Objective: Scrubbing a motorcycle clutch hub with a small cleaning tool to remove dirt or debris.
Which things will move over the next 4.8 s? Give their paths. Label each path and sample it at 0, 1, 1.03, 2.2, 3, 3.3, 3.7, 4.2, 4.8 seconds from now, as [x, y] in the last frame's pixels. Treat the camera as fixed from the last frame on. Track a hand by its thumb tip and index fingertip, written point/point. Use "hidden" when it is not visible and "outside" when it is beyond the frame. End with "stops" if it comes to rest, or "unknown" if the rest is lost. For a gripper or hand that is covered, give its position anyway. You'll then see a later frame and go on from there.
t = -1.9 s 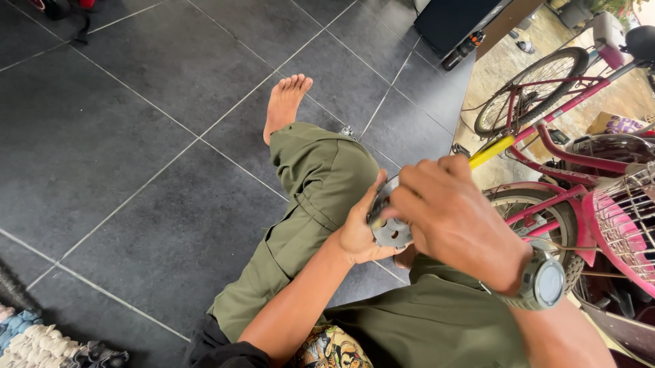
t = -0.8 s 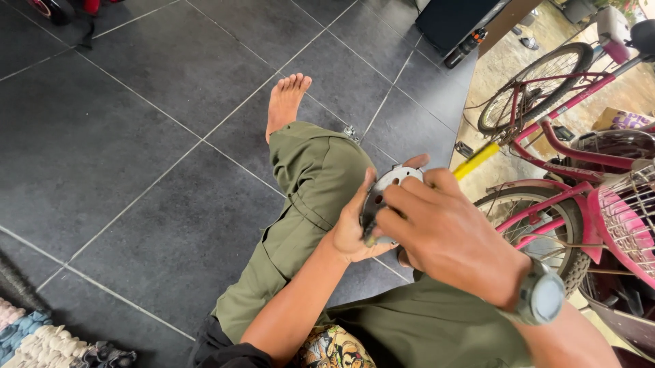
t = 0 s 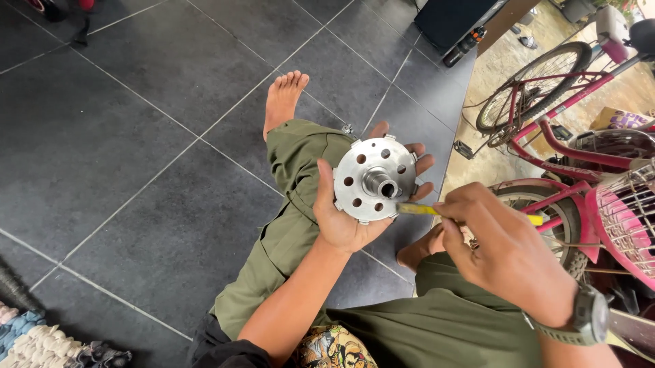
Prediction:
round metal clutch hub: [375, 180] [382, 184] [382, 184] [392, 187] [396, 186] [396, 185] [401, 191] [398, 185] [390, 184]
yellow-handled cleaning brush: [466, 214] [408, 229] [406, 229] [407, 226] [410, 222] [412, 221] [413, 222] [430, 224] [426, 232]
left hand: [319, 159]/[383, 125] [334, 175]/[389, 132] [335, 176]/[390, 133] [342, 171]/[398, 136] [346, 176]/[396, 136] [346, 175]/[395, 133] [350, 181]/[399, 140] [345, 171]/[400, 135] [336, 177]/[389, 134]
right hand: [446, 226]/[443, 213] [409, 239]/[405, 230] [407, 238]/[402, 228] [409, 241]/[403, 227] [411, 237]/[405, 221] [415, 233]/[411, 228] [410, 237]/[404, 224] [432, 234]/[429, 233] [423, 243]/[420, 238]

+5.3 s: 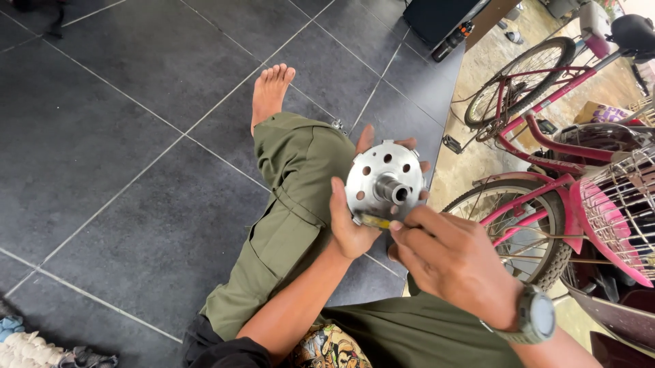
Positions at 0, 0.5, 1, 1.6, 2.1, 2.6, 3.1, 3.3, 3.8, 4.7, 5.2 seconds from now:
round metal clutch hub: [384, 184] [383, 185] [378, 184] [362, 184] [365, 183] [372, 180] [373, 182] stops
yellow-handled cleaning brush: [409, 229] [413, 231] [421, 231] [441, 223] [422, 231] [431, 230] [434, 227] [431, 229] [424, 235] [474, 210] [459, 222]
left hand: [337, 180]/[372, 127] [338, 178]/[372, 129] [340, 185]/[368, 146] [319, 182]/[369, 127] [319, 177]/[359, 141] [326, 176]/[357, 133] [334, 184]/[357, 141] [332, 182]/[357, 143] [334, 184]/[362, 142] [322, 178]/[355, 132] [327, 177]/[362, 136]
right hand: [398, 242]/[394, 235] [407, 243]/[408, 239] [399, 245]/[393, 229] [417, 234]/[408, 226] [397, 238]/[394, 230] [403, 230]/[415, 238] [408, 220]/[421, 232] [402, 219]/[412, 231] [394, 230]/[401, 237] [451, 212]/[450, 211] [423, 224]/[424, 223]

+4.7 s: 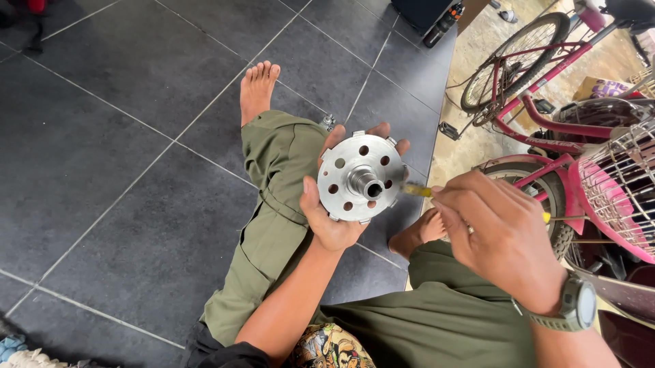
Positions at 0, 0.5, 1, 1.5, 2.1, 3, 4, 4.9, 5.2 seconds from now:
round metal clutch hub: [361, 178] [366, 179] [368, 179] [370, 180] [376, 185] [380, 188] [385, 190] stops
yellow-handled cleaning brush: [466, 200] [450, 213] [458, 214] [472, 206] [471, 214] [481, 210] [442, 207] stops
left hand: [310, 177]/[340, 129] [314, 176]/[348, 132] [318, 178]/[351, 132] [317, 175]/[355, 128] [326, 176]/[374, 137] [332, 181]/[375, 143] [337, 180]/[384, 145] [337, 176]/[385, 144] [343, 177]/[391, 147]
right hand: [443, 204]/[441, 202] [415, 217]/[416, 217] [422, 216]/[421, 217] [432, 201]/[441, 213] [431, 210]/[440, 221] [447, 198]/[450, 209] [433, 206]/[442, 214] [429, 209]/[438, 213] [434, 206]/[443, 214]

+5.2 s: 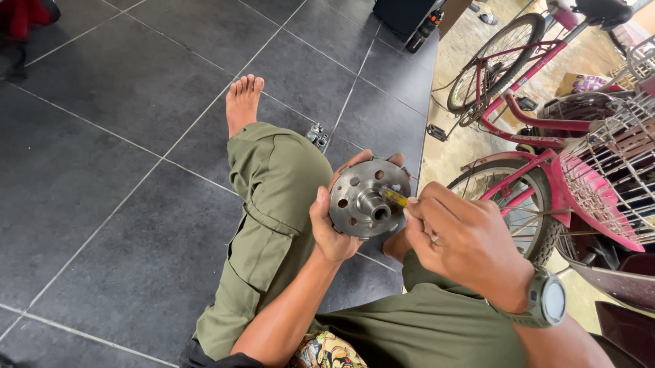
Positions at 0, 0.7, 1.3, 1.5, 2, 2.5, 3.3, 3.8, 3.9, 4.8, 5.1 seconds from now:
round metal clutch hub: [369, 198] [364, 196] [362, 192] [371, 200] [377, 199] [380, 203] [394, 216] [395, 221] stops
yellow-handled cleaning brush: [421, 210] [429, 212] [430, 213] [428, 210] [429, 199] [442, 199] [461, 200] [472, 201] [464, 201] [454, 201] [452, 200]
left hand: [324, 187]/[369, 155] [317, 185]/[363, 151] [317, 183]/[356, 148] [325, 190]/[367, 155] [331, 187]/[373, 152] [337, 188]/[380, 155] [362, 187]/[409, 168] [364, 185]/[418, 175] [365, 185]/[417, 177] [361, 191]/[411, 188] [367, 187]/[416, 192]
right hand: [413, 209]/[421, 216] [421, 214]/[429, 214] [420, 215]/[428, 215] [418, 209]/[426, 210] [422, 198]/[428, 201] [435, 200]/[447, 205] [426, 199]/[430, 198] [435, 201]/[441, 203] [426, 203]/[429, 202] [417, 204]/[420, 205] [418, 207]/[424, 205]

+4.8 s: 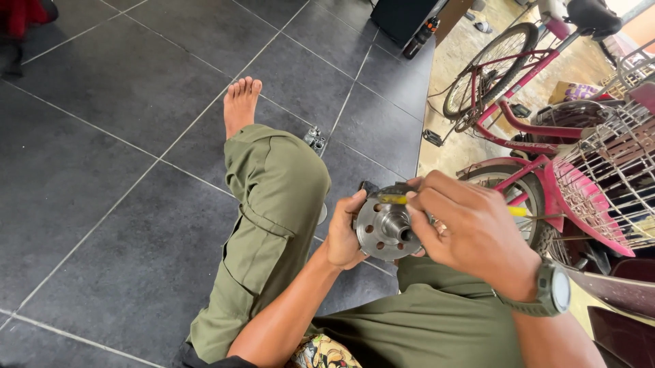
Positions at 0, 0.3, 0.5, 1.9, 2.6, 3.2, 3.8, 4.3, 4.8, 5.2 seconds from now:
round metal clutch hub: [390, 224] [391, 226] [391, 225] [389, 230] [387, 233] [386, 237] [384, 235] [380, 230] [379, 234] [381, 221]
yellow-handled cleaning brush: [452, 204] [451, 203] [459, 191] [458, 185] [446, 191] [445, 191] [450, 192] [446, 189] [443, 190] [452, 184]
left hand: [360, 193]/[410, 190] [366, 189]/[415, 195] [367, 188]/[420, 183] [370, 189]/[418, 210] [376, 194]/[418, 205] [378, 192]/[417, 222] [374, 190]/[416, 221] [367, 186]/[414, 215] [361, 200]/[405, 220] [377, 207]/[412, 191]

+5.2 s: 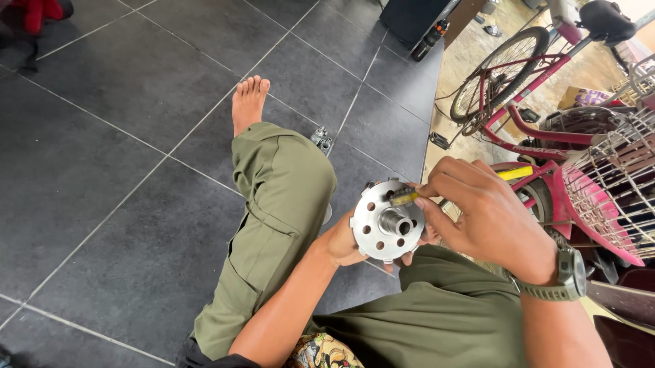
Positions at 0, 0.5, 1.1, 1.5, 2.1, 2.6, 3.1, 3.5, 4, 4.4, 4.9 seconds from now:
yellow-handled cleaning brush: [461, 185] [453, 190] [447, 193] [454, 192] [452, 192] [439, 194] [449, 193] [440, 201] [458, 194] [445, 200] [456, 192]
left hand: [384, 207]/[420, 192] [370, 180]/[418, 198] [378, 185]/[418, 221] [383, 191]/[422, 228] [386, 189]/[423, 229] [386, 190]/[417, 233] [386, 191]/[421, 235] [385, 191]/[415, 239] [385, 190]/[422, 235] [371, 182]/[415, 224] [371, 183]/[423, 216]
right hand: [426, 204]/[427, 199] [417, 211]/[416, 206] [410, 219]/[411, 215] [414, 214]/[417, 215] [408, 216]/[414, 219] [399, 220]/[401, 221] [410, 211]/[410, 214] [401, 225]/[405, 221] [422, 214]/[419, 212] [409, 224]/[411, 219] [419, 217]/[418, 212]

